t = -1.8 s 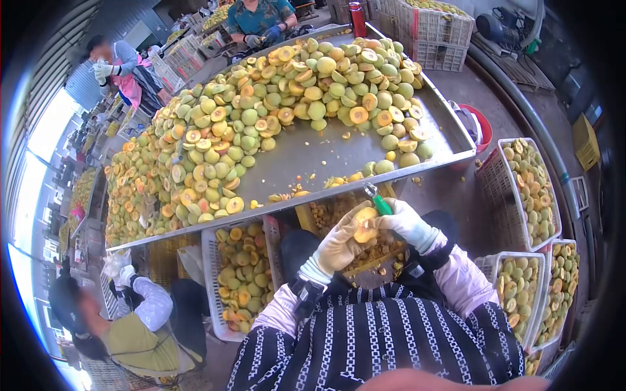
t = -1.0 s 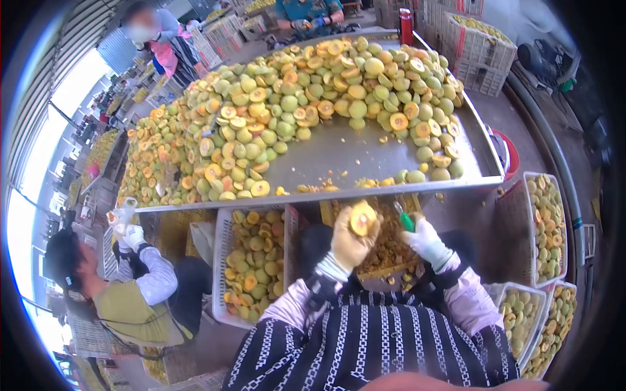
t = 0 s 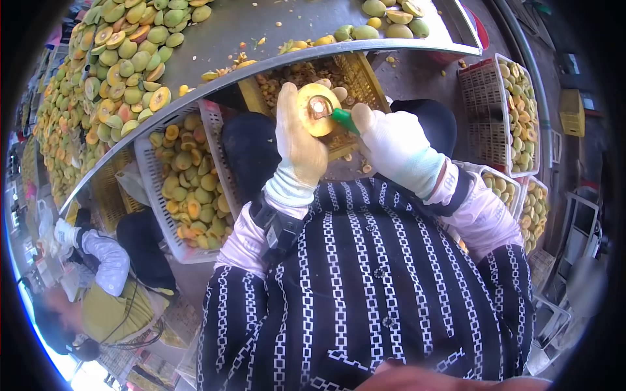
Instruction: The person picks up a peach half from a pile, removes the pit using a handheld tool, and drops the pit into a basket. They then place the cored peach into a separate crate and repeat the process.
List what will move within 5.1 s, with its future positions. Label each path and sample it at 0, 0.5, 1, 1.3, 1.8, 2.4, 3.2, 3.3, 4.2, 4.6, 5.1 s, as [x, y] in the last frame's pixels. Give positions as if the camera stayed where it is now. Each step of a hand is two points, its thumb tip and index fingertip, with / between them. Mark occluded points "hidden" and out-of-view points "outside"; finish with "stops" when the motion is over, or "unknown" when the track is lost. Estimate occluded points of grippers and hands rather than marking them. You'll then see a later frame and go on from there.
green-handled pitting tool: [341, 117] [331, 129] [362, 85] [359, 69] [366, 77] [336, 106] [332, 112] [335, 105] [337, 113] [339, 105] [362, 96]
peach half: [318, 109] [309, 115] [290, 94] [329, 87] [314, 86] [310, 94] [305, 95] [305, 89] [312, 94] [321, 83] [335, 75]
left hand: [282, 91]/[318, 80] [277, 88]/[311, 90] [263, 74]/[296, 62] [299, 65]/[333, 54] [281, 73]/[307, 50] [273, 79]/[299, 52] [279, 68]/[305, 59] [277, 72]/[300, 55] [292, 63]/[320, 69] [305, 55]/[325, 60] [316, 47]/[339, 52]
right hand: [363, 139]/[361, 122] [341, 149]/[344, 134] [340, 102]/[339, 90] [346, 80]/[343, 57] [364, 97]/[363, 68] [351, 126]/[348, 92] [332, 136]/[328, 109] [338, 129]/[339, 103] [336, 144]/[348, 150] [331, 132]/[339, 139] [354, 113]/[365, 124]

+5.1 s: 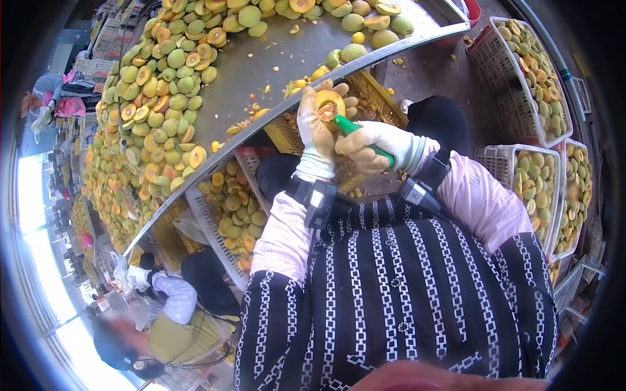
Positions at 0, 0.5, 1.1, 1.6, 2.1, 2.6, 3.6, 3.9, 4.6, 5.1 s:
green-handled pitting tool: [348, 127] [365, 116] [340, 140] [355, 126] [375, 119] [358, 98] [385, 80] [423, 71] [391, 89] [351, 115]
peach half: [329, 109] [303, 113] [297, 134] [307, 155] [260, 196] hidden hidden hidden hidden hidden
peach half: [250, 16] [250, 16] [250, 16] [250, 16] [250, 16] [250, 16] [235, 53] [238, 50] [280, 60] [302, 133]
left hand: [303, 90]/[326, 85] [272, 104]/[298, 91] [263, 117]/[299, 106] [276, 126]/[311, 132] [241, 172]/[262, 176] [242, 37]/[225, 35] [240, 52]/[221, 51] [248, 51]/[222, 48] [268, 50]/[277, 42] [260, 127]/[296, 105]
right hand: [345, 145]/[358, 151] [365, 133]/[371, 120] [348, 154]/[355, 139] [366, 135]/[354, 117] [381, 131]/[372, 111] [364, 108]/[357, 103] [385, 88]/[374, 83] [418, 81]/[412, 69] [248, 247]/[195, 184] [356, 140]/[338, 94]

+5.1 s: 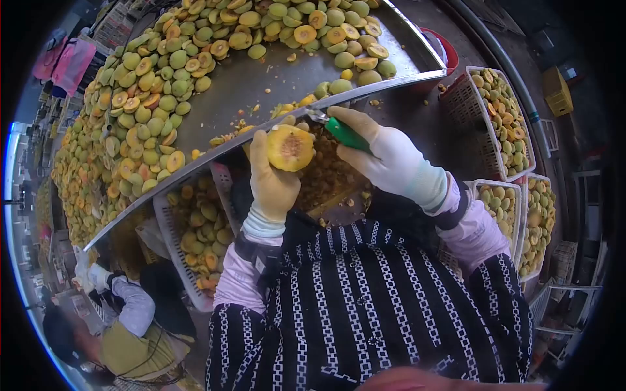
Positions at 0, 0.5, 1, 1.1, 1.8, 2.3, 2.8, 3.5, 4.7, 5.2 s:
green-handled pitting tool: [342, 132] [326, 172] [321, 159] [315, 167] [311, 173] [306, 189] [307, 186] [304, 169] [304, 179] [303, 166]
peach half: [291, 148] [290, 171] [277, 163] [281, 163] [291, 168] [291, 178] [293, 179] [294, 157] [288, 172] [287, 154]
left hand: [257, 134]/[291, 121] [263, 149]/[292, 141] [249, 147]/[274, 138] [251, 148]/[274, 136] [262, 157]/[282, 143] [273, 153]/[296, 155] [279, 159]/[296, 158] [275, 143]/[289, 137] [264, 149]/[296, 149] [259, 144]/[282, 131]
right hand: [343, 154]/[335, 113] [340, 183]/[323, 155] [331, 174]/[317, 142] [328, 180]/[313, 149] [320, 190]/[321, 176] [316, 204]/[318, 188] [315, 206]/[317, 194] [302, 190]/[304, 192] [305, 193]/[316, 181] [299, 178]/[302, 173]

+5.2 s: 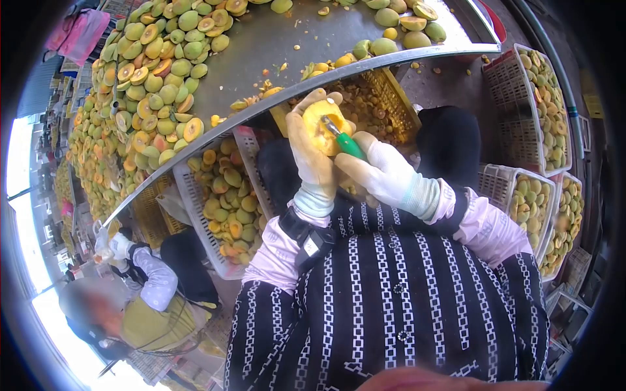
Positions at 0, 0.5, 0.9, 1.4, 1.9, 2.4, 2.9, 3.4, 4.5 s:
green-handled pitting tool: [346, 143] [350, 148] [348, 161] [380, 146] [363, 145] [366, 119] [378, 131] [389, 112] [366, 100]
peach half: [326, 127] [332, 134] [332, 139] [324, 133] [329, 138] [335, 152] [329, 147] [323, 144] [353, 146]
left hand: [291, 116]/[319, 97] [303, 106]/[345, 105] [318, 106]/[353, 119] [310, 98]/[343, 116] [311, 104]/[347, 123] [311, 113]/[348, 136] [305, 112]/[349, 135] [299, 113]/[344, 122] [327, 114]/[367, 122]
right hand: [342, 159]/[344, 150] [350, 165]/[353, 153] [351, 175]/[356, 166] [386, 158]/[388, 143] [369, 155]/[373, 140] [384, 128]/[370, 106] [392, 136]/[377, 115] [406, 125]/[405, 107] [359, 131]/[357, 101]

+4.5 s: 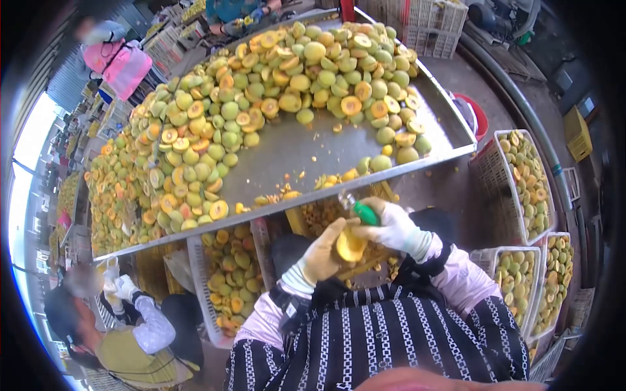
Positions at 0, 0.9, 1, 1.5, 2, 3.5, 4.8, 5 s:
green-handled pitting tool: [363, 211] [363, 235] [359, 239] [377, 218] [405, 218] [370, 240] [343, 237] [365, 222]
peach half: [351, 243] [324, 246] [326, 246] [318, 266] hidden hidden hidden hidden
left hand: [335, 220]/[362, 226] [325, 241]/[325, 228] [327, 241]/[326, 229] [317, 259]/[322, 247] [213, 254]/[210, 249] [290, 216]/[322, 203] [306, 216]/[320, 201] [304, 214]/[314, 192]
right hand: [356, 233]/[356, 211] [363, 247]/[361, 225] [360, 250]/[356, 228] [373, 226]/[375, 214] [397, 212]/[390, 209] [371, 253]/[365, 224] [350, 252]/[340, 220] [358, 240]/[360, 211]

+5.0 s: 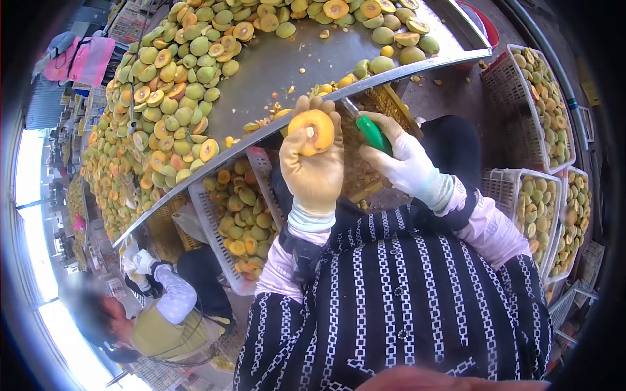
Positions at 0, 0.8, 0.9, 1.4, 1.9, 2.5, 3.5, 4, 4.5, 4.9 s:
green-handled pitting tool: [369, 130] [379, 145] [369, 149] [357, 145] [348, 155] [342, 158] [344, 163] [346, 159] [358, 152] [378, 127]
peach half: [311, 132] [320, 133] [329, 134] [333, 141] [326, 144] [323, 139] [328, 145] [334, 139] [341, 135] [330, 135]
left hand: [288, 129]/[299, 102] [293, 131]/[312, 108] [298, 133]/[317, 107] [301, 133]/[313, 111] [295, 136]/[308, 120] [293, 123]/[309, 115] [310, 125]/[324, 124] [309, 121]/[324, 116] [318, 120]/[341, 115] [306, 124]/[328, 114]
right hand: [363, 154]/[361, 118] [379, 165]/[376, 135] [374, 164]/[370, 131] [368, 162]/[363, 128] [353, 176]/[356, 159] [349, 176]/[351, 159] [352, 195]/[346, 185] [348, 182]/[359, 189] [353, 166]/[370, 184] [369, 133]/[371, 140]

